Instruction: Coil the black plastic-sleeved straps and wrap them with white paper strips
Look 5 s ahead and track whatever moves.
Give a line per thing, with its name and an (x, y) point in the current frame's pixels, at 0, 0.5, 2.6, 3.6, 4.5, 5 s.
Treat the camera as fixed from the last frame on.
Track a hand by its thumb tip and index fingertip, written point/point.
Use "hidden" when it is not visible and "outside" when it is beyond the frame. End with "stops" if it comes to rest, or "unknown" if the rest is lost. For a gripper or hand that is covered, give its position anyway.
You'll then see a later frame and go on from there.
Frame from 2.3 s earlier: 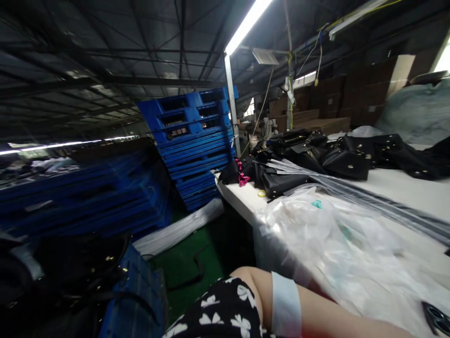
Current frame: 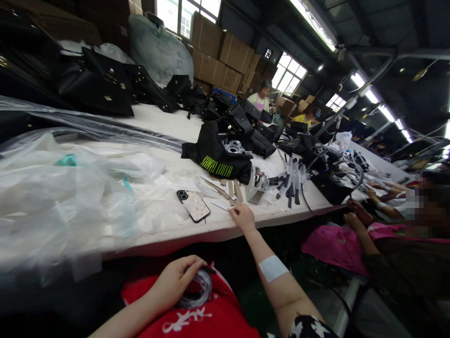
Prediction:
black plastic-sleeved strap: (195, 288) (195, 285) (214, 281) (212, 283) (207, 271) (211, 259)
white paper strip: hidden (232, 186) (213, 273) (219, 273) (213, 257) (215, 247)
right hand: (231, 208)/(232, 209) (231, 192)/(232, 195) (215, 253)/(211, 259) (225, 266)/(216, 264) (221, 284)/(209, 264) (266, 185)/(264, 189)

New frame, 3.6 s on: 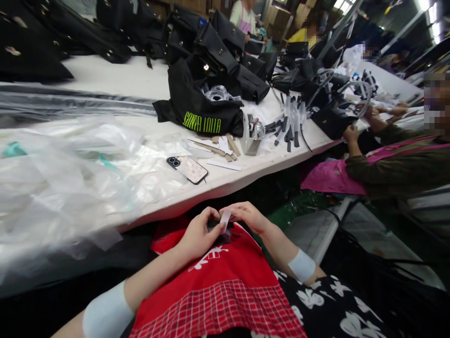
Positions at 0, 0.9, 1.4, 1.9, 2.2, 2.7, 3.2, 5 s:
black plastic-sleeved strap: (221, 228) (212, 221) (214, 211) (216, 202) (217, 197) (209, 201) (213, 190) hidden
white paper strip: (225, 220) (215, 209) (216, 200) (217, 193) (217, 188) (209, 189) (211, 189) hidden
left hand: (223, 223)/(221, 220) (218, 210)/(218, 212) unknown
right hand: (228, 213)/(221, 213) (228, 227)/(212, 216) (260, 132)/(259, 136) (258, 145)/(258, 151) (234, 175)/(234, 180) (212, 194)/(215, 200) (203, 194)/(203, 196) unknown

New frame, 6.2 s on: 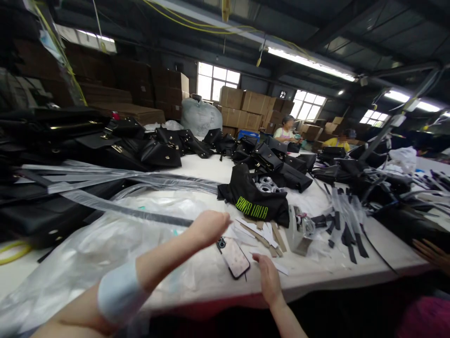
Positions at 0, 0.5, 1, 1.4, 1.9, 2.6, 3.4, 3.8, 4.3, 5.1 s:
black plastic-sleeved strap: (151, 215) outside outside outside outside outside (318, 331) outside (308, 333) (320, 335)
left hand: (228, 222)/(221, 226) (231, 331)/(228, 337) outside outside outside (289, 335)/outside (320, 322)/(321, 331) (324, 336)/outside outside outside
right hand: (261, 257)/(252, 256) (401, 322)/(377, 320) outside outside outside outside outside outside/(315, 322) outside outside

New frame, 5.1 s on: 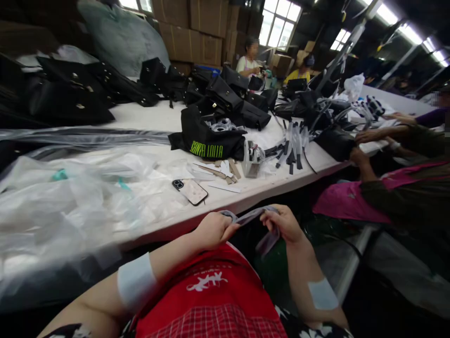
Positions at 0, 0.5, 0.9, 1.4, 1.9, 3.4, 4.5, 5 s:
black plastic-sleeved strap: (245, 218) (221, 216) (234, 219) (231, 206) (224, 216) (215, 256) (207, 250) (212, 252)
left hand: (238, 222)/(229, 234) (225, 194)/(230, 200) (229, 199)/(233, 228) (235, 208)/(230, 213) (224, 193)/(230, 216) (219, 238)/(223, 242) (212, 233)/(217, 237) (216, 234)/(221, 239)
right hand: (266, 212)/(261, 218) (225, 246)/(219, 256) (248, 216)/(244, 215) (240, 222)/(235, 234) (238, 207)/(231, 224) (228, 196)/(228, 191) (224, 173)/(224, 175) (223, 193)/(224, 191)

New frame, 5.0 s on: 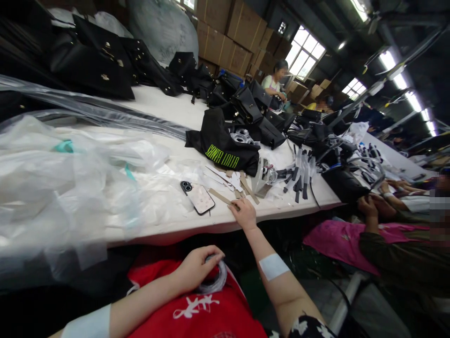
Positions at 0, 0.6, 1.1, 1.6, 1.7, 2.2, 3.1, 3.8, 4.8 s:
white paper strip: (223, 197) (223, 197) (224, 196) (233, 238) (238, 266) (230, 272) (229, 263) (221, 264) (218, 264)
left hand: (222, 256)/(224, 261) (222, 255)/(223, 261) (222, 255)/(223, 260) (222, 257)/(224, 260) (224, 257)/(225, 260) (224, 256)/(226, 259) (226, 274)/(218, 276) (220, 272)/(211, 272) (222, 266)/(218, 269)
right hand: (230, 206)/(232, 204) (233, 203)/(232, 205) (233, 200)/(231, 201) (246, 236)/(248, 241) (247, 259)/(253, 267) (238, 271)/(241, 278) (227, 259)/(229, 262) (222, 259)/(217, 264) (228, 267)/(217, 263)

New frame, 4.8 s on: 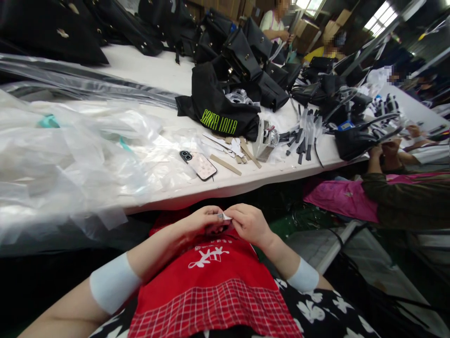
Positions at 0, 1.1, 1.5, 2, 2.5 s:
black plastic-sleeved strap: (218, 226) (225, 198) (223, 198) (227, 199) (222, 197)
white paper strip: (224, 217) (225, 190) (222, 191) (227, 193) (223, 188)
left hand: (227, 218)/(224, 221) (229, 189)/(225, 194) (226, 189)/(222, 197) (230, 191)/(226, 198) (229, 188)/(223, 189)
right hand: (233, 219)/(223, 217) (271, 156)/(272, 147) (268, 139)/(267, 144) (269, 155)/(271, 161) (229, 188)/(232, 194)

